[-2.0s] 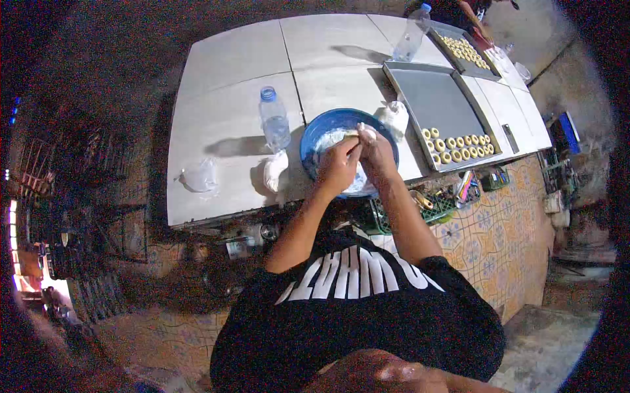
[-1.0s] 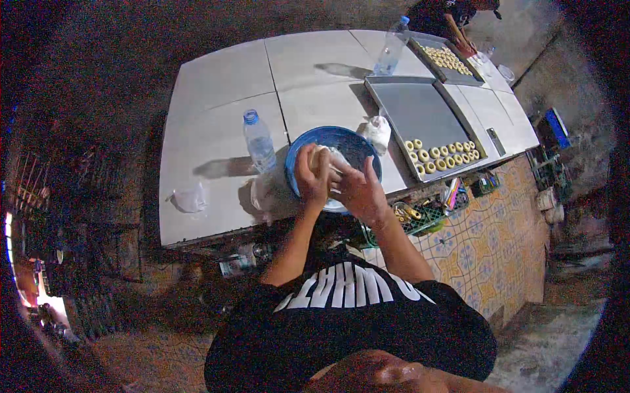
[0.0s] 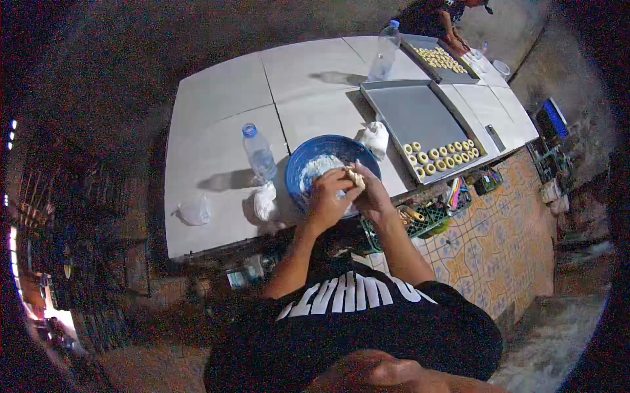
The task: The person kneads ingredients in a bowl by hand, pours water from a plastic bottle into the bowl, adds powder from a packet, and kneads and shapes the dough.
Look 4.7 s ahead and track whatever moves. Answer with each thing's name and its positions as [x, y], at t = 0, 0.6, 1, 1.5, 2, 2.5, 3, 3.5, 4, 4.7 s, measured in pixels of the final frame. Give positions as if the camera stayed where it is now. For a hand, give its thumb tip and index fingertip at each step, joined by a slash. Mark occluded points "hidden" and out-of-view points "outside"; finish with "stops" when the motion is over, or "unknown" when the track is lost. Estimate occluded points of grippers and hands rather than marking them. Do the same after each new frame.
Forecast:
pale lump of dough: [355, 180] [348, 169] [340, 144] [336, 153] [346, 183] [359, 172] [372, 178] [327, 170] [310, 173] [342, 183]
left hand: [357, 194]/[354, 186] [355, 177]/[338, 157] [352, 144]/[345, 134] [345, 150]/[340, 138] [343, 155]/[343, 173] [352, 165]/[344, 146] [336, 169]/[342, 168] [342, 171]/[328, 158] [325, 166]/[316, 160] [355, 186]/[350, 177]
right hand: [360, 166]/[351, 168] [364, 147]/[348, 148] [344, 142]/[331, 142] [373, 141]/[332, 142] [378, 151]/[340, 151] [362, 166]/[350, 161] [360, 168]/[362, 173] [373, 166]/[338, 169] [365, 162]/[366, 161] [353, 159]/[334, 168]

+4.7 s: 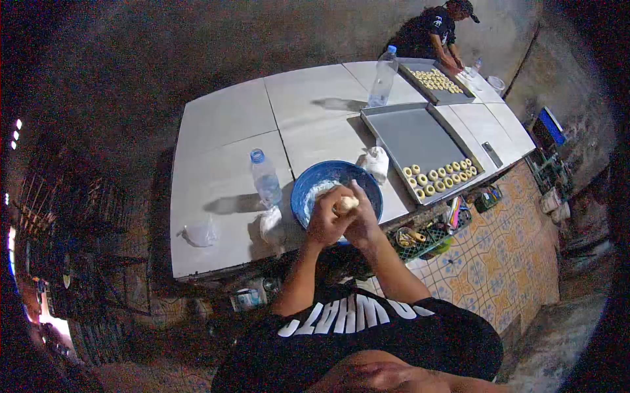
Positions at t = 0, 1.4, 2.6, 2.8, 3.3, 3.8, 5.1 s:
pale lump of dough: [345, 205] [311, 192] [346, 178] [359, 176] [362, 198] [316, 191] [366, 179]
left hand: [359, 207]/[354, 199] [328, 190]/[317, 194] [347, 201]/[345, 186] [350, 198]/[348, 188] [347, 190]/[343, 180] [327, 180]/[322, 183] [369, 194]/[364, 187]
right hand: [356, 182]/[338, 191] [375, 191]/[335, 190] [348, 176]/[344, 171] [372, 156]/[358, 158] [369, 164]/[363, 172] [356, 178]/[334, 184] [374, 163]/[364, 168]

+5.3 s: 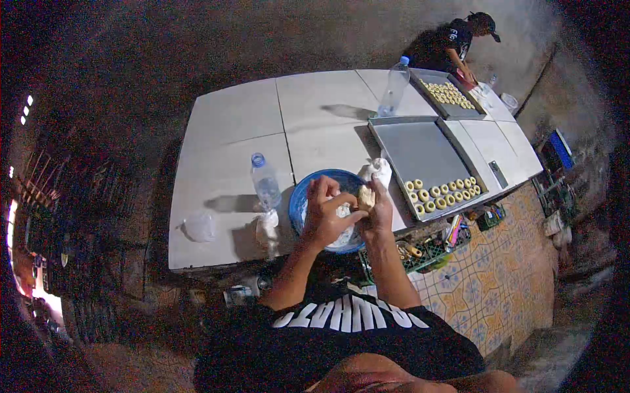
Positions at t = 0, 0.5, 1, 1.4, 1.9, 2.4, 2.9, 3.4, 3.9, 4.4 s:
pale lump of dough: [365, 198] [347, 183] [319, 189] [321, 205] [360, 200] [376, 207] [365, 208] [332, 205] [360, 214] [351, 192]
left hand: [363, 213]/[353, 200] [334, 209]/[322, 177] [313, 170]/[318, 172] [350, 204]/[340, 204] [356, 216]/[358, 204] [359, 223]/[350, 208] [376, 225]/[376, 193] [348, 192]/[334, 199] [359, 216]/[360, 205] [356, 208]/[345, 189]
right hand: [376, 176]/[369, 181] [377, 181]/[356, 168] [368, 208]/[342, 203] [365, 180]/[348, 183] [372, 185]/[364, 178] [376, 195]/[368, 202] [401, 204]/[369, 199] [365, 215]/[348, 211] [377, 195]/[358, 193] [371, 189]/[361, 182]

